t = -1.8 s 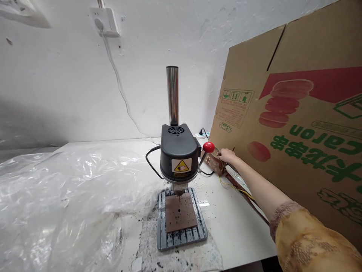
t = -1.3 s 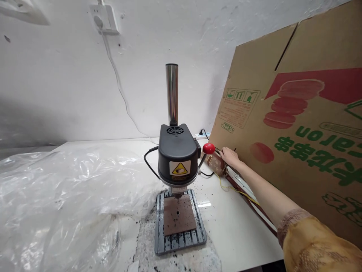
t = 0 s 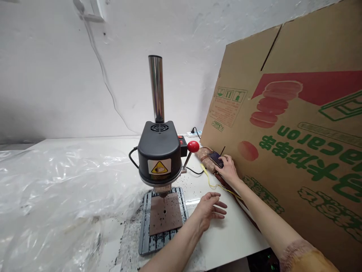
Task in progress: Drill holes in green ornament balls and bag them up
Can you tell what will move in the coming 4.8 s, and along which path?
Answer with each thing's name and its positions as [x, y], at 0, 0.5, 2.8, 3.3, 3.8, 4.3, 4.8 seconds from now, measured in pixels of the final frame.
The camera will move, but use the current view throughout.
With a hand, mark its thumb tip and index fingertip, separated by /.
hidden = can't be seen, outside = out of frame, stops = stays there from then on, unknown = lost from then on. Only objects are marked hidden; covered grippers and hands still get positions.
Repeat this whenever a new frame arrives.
smartphone: [217, 159] [219, 160] [212, 156] [212, 155] [213, 156] [224, 155] [233, 163]
left hand: [220, 196]/[219, 195] [222, 229]/[222, 230] unknown
right hand: [217, 164]/[219, 159] [219, 166]/[225, 160] [207, 160]/[218, 156] [208, 161]/[218, 155] [208, 161]/[218, 154] [223, 147]/[222, 152] [234, 154]/[230, 158]

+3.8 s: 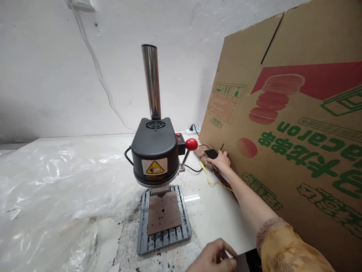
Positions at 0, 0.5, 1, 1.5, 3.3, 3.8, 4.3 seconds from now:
smartphone: [212, 154] [223, 153] [231, 161] [228, 155] hidden hidden hidden
brown patterned purse with strap: [204, 156] [204, 156] [205, 152] [204, 151] [207, 155] [211, 160] [211, 160]
left hand: [238, 265]/[235, 257] [220, 187]/[221, 184] [216, 161]/[219, 155] [218, 161]/[218, 154] [219, 173]/[218, 161] unknown
right hand: [207, 159]/[216, 152] [222, 145]/[221, 150] [233, 152]/[228, 156] [224, 156]/[234, 151] [214, 153]/[213, 153] [224, 176]/[222, 168] unknown

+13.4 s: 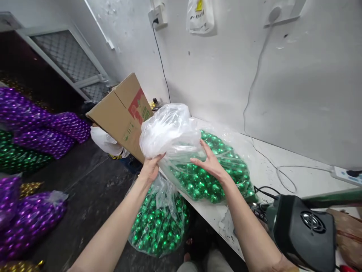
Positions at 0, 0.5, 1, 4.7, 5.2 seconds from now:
clear plastic bag of green balls: [206, 166] [210, 166] [187, 166] [184, 171] [205, 172]
clear plastic bag of green balls: [158, 219] [158, 219] [154, 210] [129, 218] [130, 214]
left hand: [164, 152]/[159, 144] [194, 195]/[187, 179] [167, 194]/[160, 192] [98, 264]/[111, 256] [98, 249]/[111, 244]
right hand: [193, 159]/[200, 139] [189, 157]/[192, 151] [196, 163]/[196, 155] [149, 208]/[149, 208] [214, 144]/[223, 145]

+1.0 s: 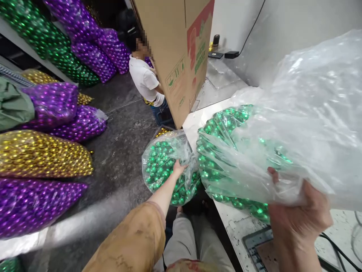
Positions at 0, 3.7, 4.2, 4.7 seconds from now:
clear plastic bag of green balls: [240, 159] [232, 162] [242, 167] [238, 166]
clear plastic bag of green balls: [170, 170] [149, 172] [151, 170] hidden
left hand: [187, 164]/[181, 158] [115, 213]/[128, 201] [118, 203]/[131, 192] unknown
right hand: [296, 181]/[311, 168] [171, 174]/[169, 171] [290, 145]/[301, 151] [297, 143]/[291, 148]

